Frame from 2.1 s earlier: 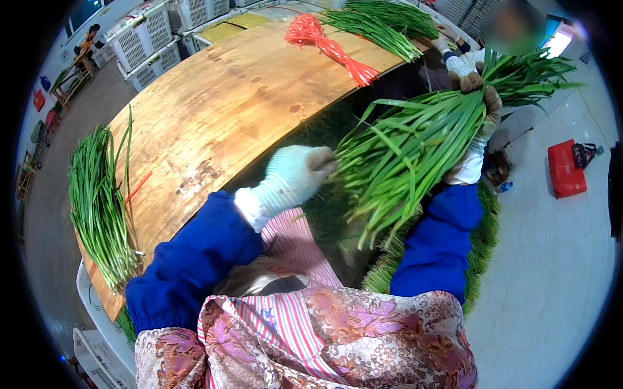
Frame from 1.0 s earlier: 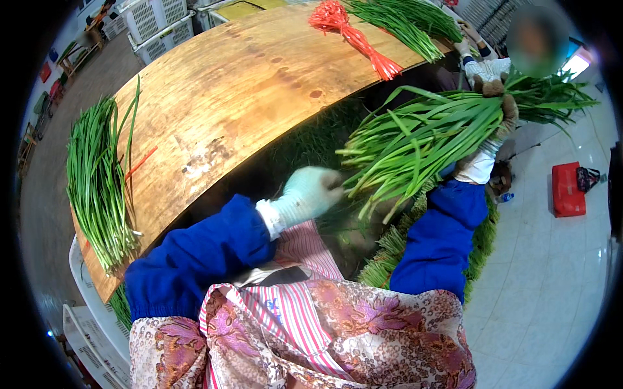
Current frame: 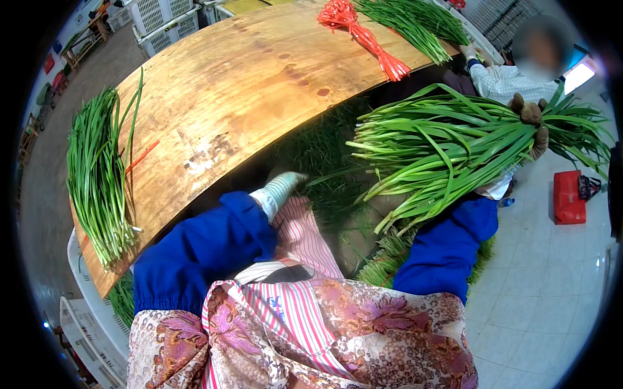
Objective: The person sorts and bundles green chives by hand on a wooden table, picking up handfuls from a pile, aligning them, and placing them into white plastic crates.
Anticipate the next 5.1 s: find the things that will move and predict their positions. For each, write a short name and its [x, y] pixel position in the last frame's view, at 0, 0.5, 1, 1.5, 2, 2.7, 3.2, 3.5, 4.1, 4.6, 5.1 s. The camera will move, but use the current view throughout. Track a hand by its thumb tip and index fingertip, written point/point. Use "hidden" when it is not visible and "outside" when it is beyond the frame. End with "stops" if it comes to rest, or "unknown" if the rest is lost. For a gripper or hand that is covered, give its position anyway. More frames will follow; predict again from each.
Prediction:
large bunch of green chives: [465, 141] [458, 141] [470, 160] [482, 164] [380, 104] [264, 93] [240, 91] stops
left hand: [321, 167]/[321, 169] [354, 176]/[351, 174] [370, 141]/[366, 109] [324, 169]/[307, 160] [398, 134]/[401, 96] outside/[254, 4] [184, 46]/[188, 46] [191, 42]/[197, 43] [181, 48]/[187, 48] [183, 50]/[191, 49] [177, 54]/[183, 54]
right hand: [543, 134]/[539, 101] [534, 129]/[528, 97] [546, 150]/[545, 114] [553, 148]/[549, 118] [373, 74]/[376, 49] [333, 161]/[325, 98] [406, 112]/[391, 115] [315, 110]/[298, 96] [372, 170]/[362, 154] [305, 121]/[306, 117] [297, 142]/[300, 127]

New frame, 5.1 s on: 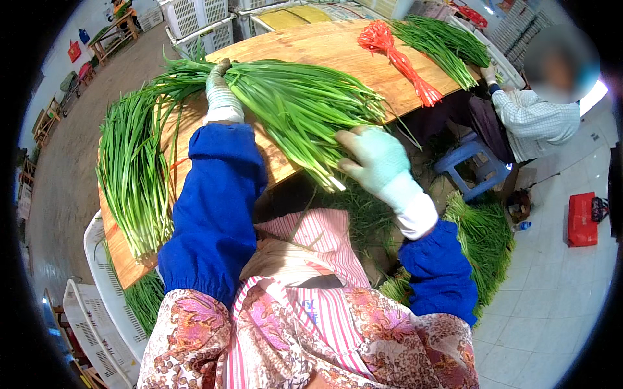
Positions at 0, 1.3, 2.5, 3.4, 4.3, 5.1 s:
left hand: [228, 60]/[233, 61] [230, 60]/[239, 59] [227, 61]/[238, 62] [235, 57]/[245, 56] [231, 60]/[239, 59] [224, 43]/[236, 46]
right hand: [345, 159]/[349, 146] [362, 162]/[370, 162] [332, 186]/[321, 193] [333, 155]/[337, 150] [389, 136]/[386, 130] [433, 163]/[425, 156]

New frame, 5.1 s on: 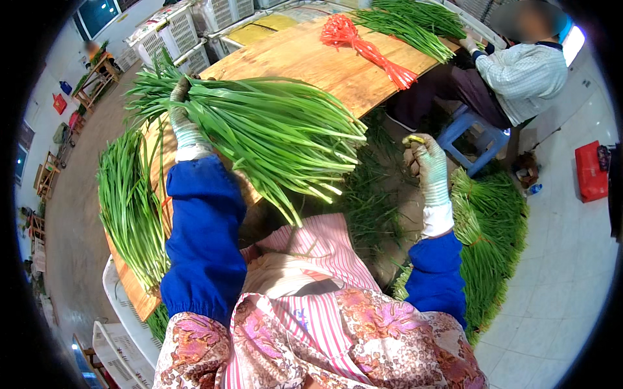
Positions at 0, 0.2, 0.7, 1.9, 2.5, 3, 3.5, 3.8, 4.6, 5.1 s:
large bunch of green chives: [255, 122] [256, 122] [256, 124] [285, 100] [276, 116] [269, 125] [269, 124] [268, 122] [272, 123] [260, 122]
left hand: [183, 81]/[195, 80] [187, 82]/[199, 81] [184, 86]/[196, 83] [223, 24]/[228, 26] [233, 56]/[244, 54] [217, 69]/[228, 69] [212, 69]/[226, 65] [208, 71]/[219, 68] [209, 66]/[221, 60] [192, 67]/[209, 51]
right hand: [414, 146]/[404, 141] [351, 159]/[334, 145] [382, 175]/[380, 160] [401, 164]/[419, 131] [369, 122]/[368, 102] [333, 159]/[341, 153] [338, 159]/[343, 156] [377, 163]/[382, 160] [359, 182]/[361, 177] [381, 183]/[377, 176]

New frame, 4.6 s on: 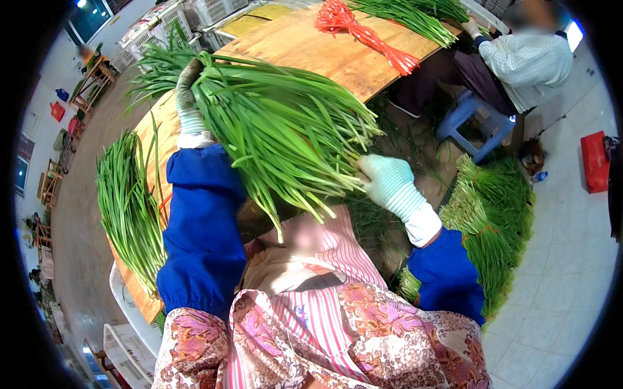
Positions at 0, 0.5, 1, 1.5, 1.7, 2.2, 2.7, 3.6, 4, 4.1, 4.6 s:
large bunch of green chives: [263, 117] [251, 116] [248, 118] [247, 114] [248, 117] [253, 122] [250, 123] [247, 124] [247, 116] [238, 119] [246, 120]
left hand: [192, 63]/[204, 56] [174, 66]/[191, 47] [173, 66]/[189, 51] [175, 62]/[190, 48] [177, 65]/[193, 52] [177, 75]/[191, 67] [163, 79]/[181, 58] [171, 74]/[187, 56] [166, 77]/[183, 50] [161, 77]/[175, 54] [162, 74]/[180, 58]
right hand: [359, 173]/[362, 168] [383, 174]/[378, 167] [357, 170]/[365, 169] [311, 147]/[319, 146] [342, 163]/[348, 159] [355, 131]/[361, 128] [368, 159]/[366, 158] [382, 167]/[377, 162] [329, 159]/[340, 160] [341, 165]/[348, 165] [322, 172]/[309, 157]

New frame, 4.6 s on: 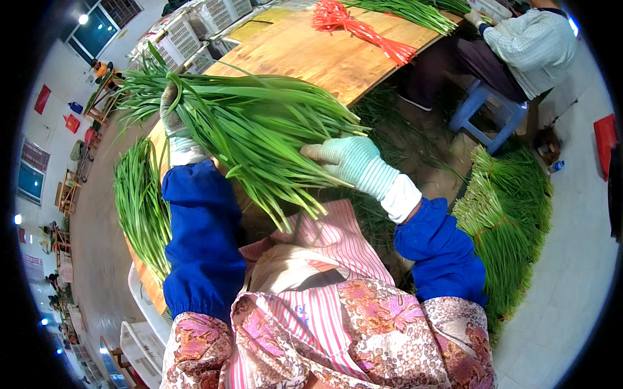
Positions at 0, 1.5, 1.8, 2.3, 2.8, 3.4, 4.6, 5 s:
large bunch of green chives: [248, 122] [252, 126] [255, 113] [254, 120] [268, 115] [270, 119] [267, 104] [251, 108]
left hand: [168, 85]/[183, 69] [182, 80]/[191, 76] [189, 59]/[197, 57] [182, 75]/[172, 62] [333, 105]/[333, 89] [332, 104]/[333, 86] [249, 138]/[222, 118] [252, 147]/[240, 124]
right hand: [322, 167]/[309, 153] [406, 155]/[406, 155] [412, 158]/[412, 151] [396, 95]/[390, 93] [341, 181]/[334, 166] [421, 150]/[415, 148] [325, 86]/[327, 64] [302, 117]/[286, 92]

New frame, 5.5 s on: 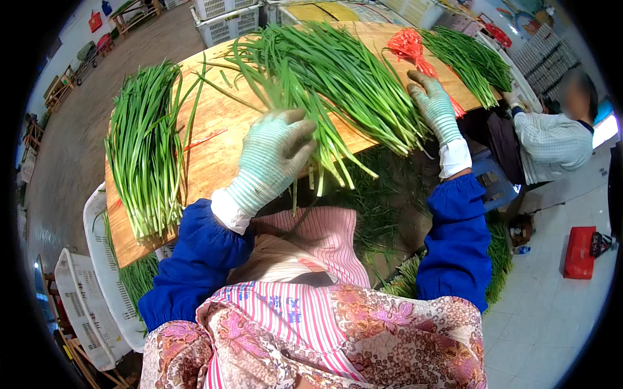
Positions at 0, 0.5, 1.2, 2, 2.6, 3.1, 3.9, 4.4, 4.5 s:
large bunch of green chives: [326, 88] [321, 88] [333, 94] [311, 87] [310, 87] [316, 92] [319, 88] [324, 92] [324, 92]
left hand: [309, 144]/[310, 126] [359, 150]/[345, 137] [359, 96]/[359, 77] [341, 123]/[330, 119] [389, 96]/[400, 88] [387, 111]/[397, 102] [388, 110]/[390, 102] [375, 116]/[373, 110] [371, 116]/[368, 110]
right hand: [406, 89]/[409, 76] [404, 111]/[406, 96] [438, 126]/[441, 120] [403, 130]/[401, 117] [396, 129]/[399, 120] [445, 182]/[445, 174] [436, 168]/[433, 160] [427, 126]/[425, 117] [405, 126]/[407, 119]

